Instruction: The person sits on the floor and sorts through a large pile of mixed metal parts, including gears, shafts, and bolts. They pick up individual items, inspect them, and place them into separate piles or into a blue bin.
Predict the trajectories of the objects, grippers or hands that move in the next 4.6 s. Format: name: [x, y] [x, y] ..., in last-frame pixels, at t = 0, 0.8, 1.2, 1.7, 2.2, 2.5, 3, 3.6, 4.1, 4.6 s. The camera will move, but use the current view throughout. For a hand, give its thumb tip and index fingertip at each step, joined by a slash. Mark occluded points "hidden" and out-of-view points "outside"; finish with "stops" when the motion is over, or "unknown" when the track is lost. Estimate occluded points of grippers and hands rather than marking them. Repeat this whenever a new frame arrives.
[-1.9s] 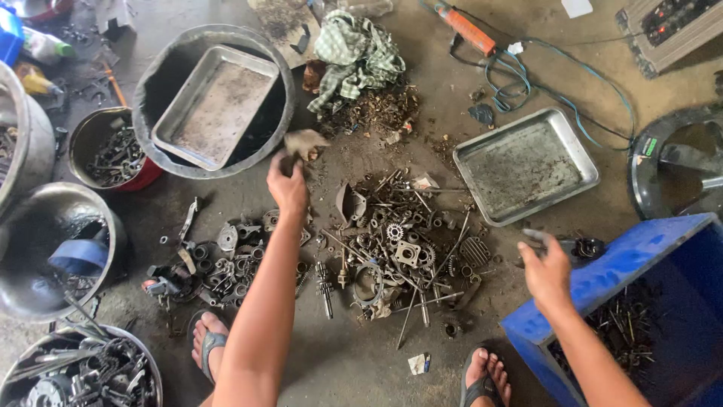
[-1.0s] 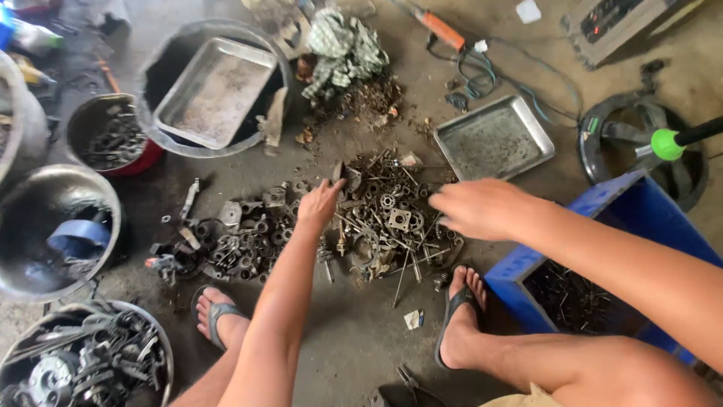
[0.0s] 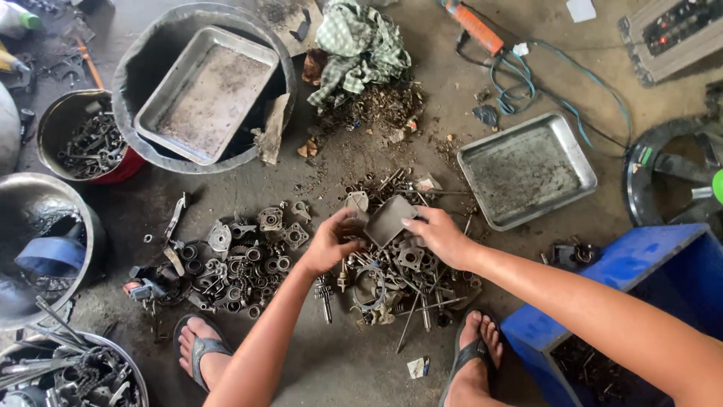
curved metal cover plate: [389, 220] [365, 233] [353, 232] outside hidden hidden hidden hidden hidden hidden
thick steel rod: hidden hidden hidden hidden hidden hidden [372, 223] [399, 222] [433, 217] [472, 192]
left hand: [369, 250]/[366, 219] [371, 239]/[374, 243] [358, 244]/[357, 252] outside/[55, 127] [330, 231]/[327, 221] [351, 244]/[348, 225] [343, 243]/[343, 235] [369, 267]/[363, 255] [390, 263]/[375, 254] [421, 239]/[410, 228]
right hand: [396, 223]/[400, 213] [388, 232]/[385, 225] [393, 228]/[407, 223] [417, 240]/[421, 230] [442, 249]/[444, 239] [436, 245]/[430, 230] [409, 240]/[398, 224] [441, 234]/[421, 209] [427, 222]/[423, 204] [434, 204]/[435, 199]

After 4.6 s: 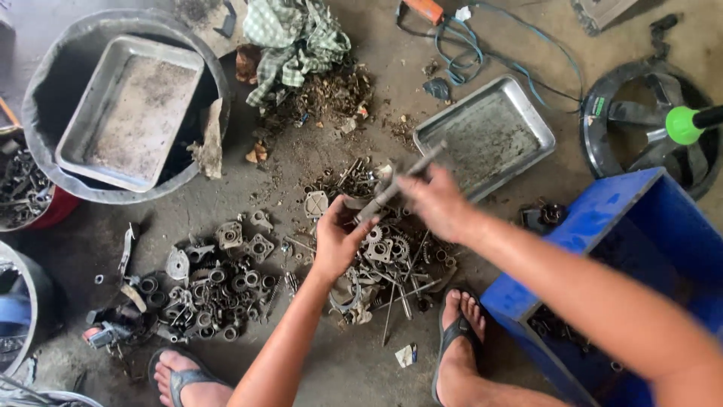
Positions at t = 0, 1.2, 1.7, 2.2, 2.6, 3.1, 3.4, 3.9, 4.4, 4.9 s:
thick steel rod: [398, 184] [453, 212] [440, 224] [447, 211] stops
finned metal cover: hidden [449, 236] [423, 236] [426, 220] stops
bunch of small gears and shafts: hidden [370, 225] [366, 244] [349, 225] [348, 230] [336, 234] [365, 266] [383, 274] [401, 283] [355, 274]
short splined shaft: [406, 302] [406, 302] [406, 302] [406, 302] [406, 302] [406, 302] [406, 302] [435, 241] [430, 260] [364, 275]
left hand: [379, 218]/[368, 208] [386, 259]/[378, 240] [378, 250]/[370, 239] [362, 227]/[354, 229] [340, 222]/[353, 214] [324, 213]/[336, 207] [380, 275]/[383, 274] [418, 308]/[419, 302] [398, 251]/[402, 253] [373, 247]/[368, 243]
right hand: [388, 181]/[390, 174] [444, 233]/[460, 223] [421, 227]/[438, 219] [401, 241]/[403, 225] [398, 230]/[407, 214] [427, 269]/[432, 272] [414, 284]/[421, 279] [437, 256]/[443, 245] [424, 237]/[430, 233] [355, 249]/[360, 253]

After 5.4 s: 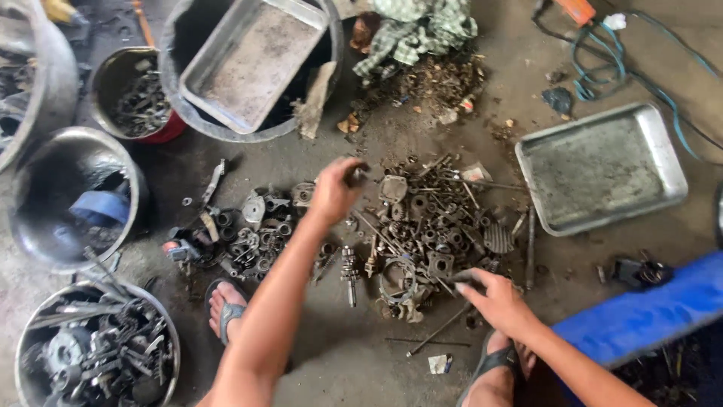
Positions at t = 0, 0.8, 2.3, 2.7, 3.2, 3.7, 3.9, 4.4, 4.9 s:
round cover with cross ribs: [393, 188] [393, 188] [420, 213] [418, 264] [436, 258] [442, 253] stops
large toothed gear: hidden hidden hidden [450, 255] [468, 264] [478, 262] [480, 258] stops
bunch of small gears and shafts: [356, 174] [335, 165] stops
left hand: [366, 183]/[367, 164] [381, 178]/[394, 157] [436, 219]/[436, 217] [441, 233]/[447, 245] [454, 265]/[468, 254] [471, 279]/[475, 251] [471, 278]/[474, 250] [469, 272]/[465, 242] [461, 258]/[460, 250]
right hand: [464, 290]/[461, 281] [508, 261]/[510, 250] [468, 245]/[471, 225] [469, 245]/[470, 236] [485, 254]/[487, 244] [495, 252]/[494, 235] [501, 250]/[483, 235] [500, 264]/[500, 244] [505, 260]/[505, 240]

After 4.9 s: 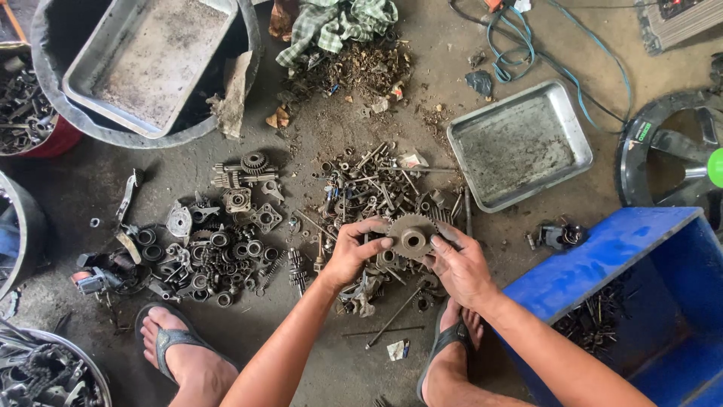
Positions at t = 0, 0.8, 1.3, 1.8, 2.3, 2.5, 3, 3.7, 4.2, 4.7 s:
round cover with cross ribs: [374, 241] [389, 245] [353, 234] [384, 219] [390, 217] [391, 217] [406, 233] [409, 229] [358, 258] hidden
large toothed gear: [412, 237] [423, 237] [428, 238] [431, 242] [431, 239] [431, 238] [432, 241] [457, 222] [371, 258] [370, 240]
left hand: [393, 245]/[391, 237] [407, 265]/[408, 266] [330, 200]/[367, 216] [370, 210]/[374, 197] [381, 222]/[383, 193] [384, 226]/[383, 192] [400, 245]/[400, 213] [401, 251]/[397, 203] [350, 223]/[368, 227] [379, 250]/[372, 239]
right hand: [434, 239]/[431, 219] [441, 235]/[440, 209] [444, 233]/[443, 215] [446, 234]/[444, 220] [449, 230]/[447, 218] [447, 233]/[445, 212] [418, 253]/[446, 215] [476, 221]/[475, 215] [458, 212]/[455, 206] [441, 225]/[451, 220]

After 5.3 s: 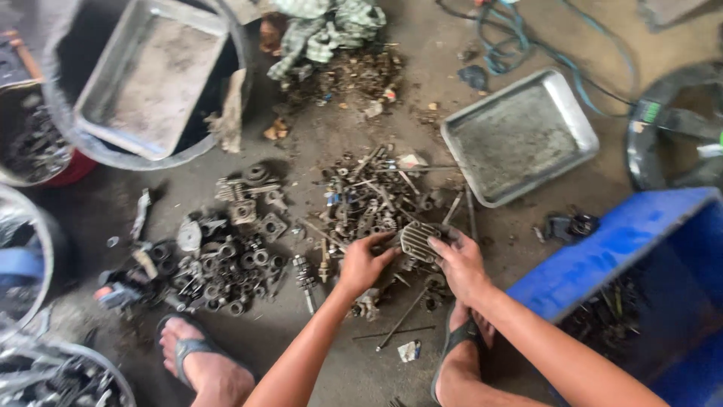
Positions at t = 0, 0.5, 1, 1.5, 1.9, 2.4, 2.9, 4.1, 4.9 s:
finned metal cover: [419, 241] [383, 228] [187, 190] [213, 180] [201, 178] stops
large toothed gear: [387, 244] [373, 262] [284, 233] [216, 211] [173, 197] stops
small metal rocker arm: hidden hidden hidden hidden hidden [421, 218] [403, 226] hidden hidden
left hand: [398, 253]/[393, 239] [390, 235]/[375, 228] [196, 192]/[181, 190] [208, 182]/[189, 184] [324, 204]/[323, 184] [361, 232]/[353, 222] [395, 239]/[389, 209] [384, 273]/[381, 258] [370, 231]/[370, 238]
right hand: [425, 239]/[433, 227] [392, 252]/[404, 236] [439, 241]/[443, 234] [446, 233]/[446, 223] [405, 211]/[401, 198] [421, 223]/[421, 215] [415, 242]/[416, 218] [413, 229]/[411, 210] [417, 259]/[421, 257]

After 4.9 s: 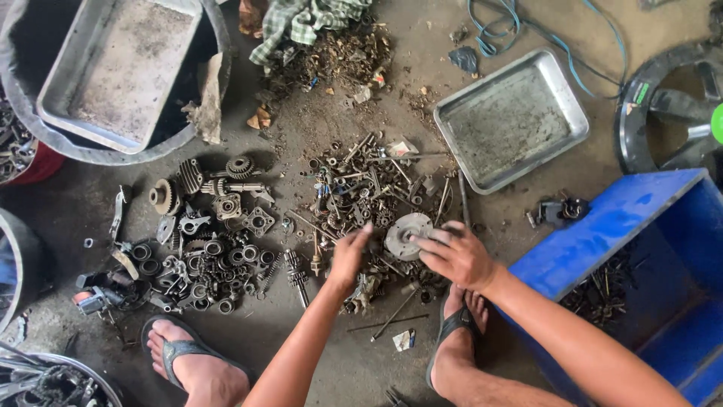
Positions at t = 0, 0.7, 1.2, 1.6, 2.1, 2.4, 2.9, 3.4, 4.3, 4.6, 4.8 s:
round clutch plate with hub: [408, 236] [400, 229] [407, 224] [396, 216] [245, 262] outside outside stops
left hand: [369, 227]/[370, 233] [404, 257]/[408, 242] [390, 239]/[383, 223] [380, 232]/[371, 208] [259, 259]/[239, 242] outside outside [325, 267]/[310, 262] [370, 243]/[373, 235] [382, 231]/[372, 228] [394, 231]/[378, 232]
right hand: [418, 256]/[422, 254] [428, 213]/[418, 238] [433, 217]/[438, 212] [421, 228]/[427, 198] [423, 222]/[424, 204] [451, 207]/[450, 199] [440, 211]/[441, 202] [417, 282]/[395, 244] [407, 232]/[400, 221] [412, 225]/[389, 209] [410, 222]/[396, 196]

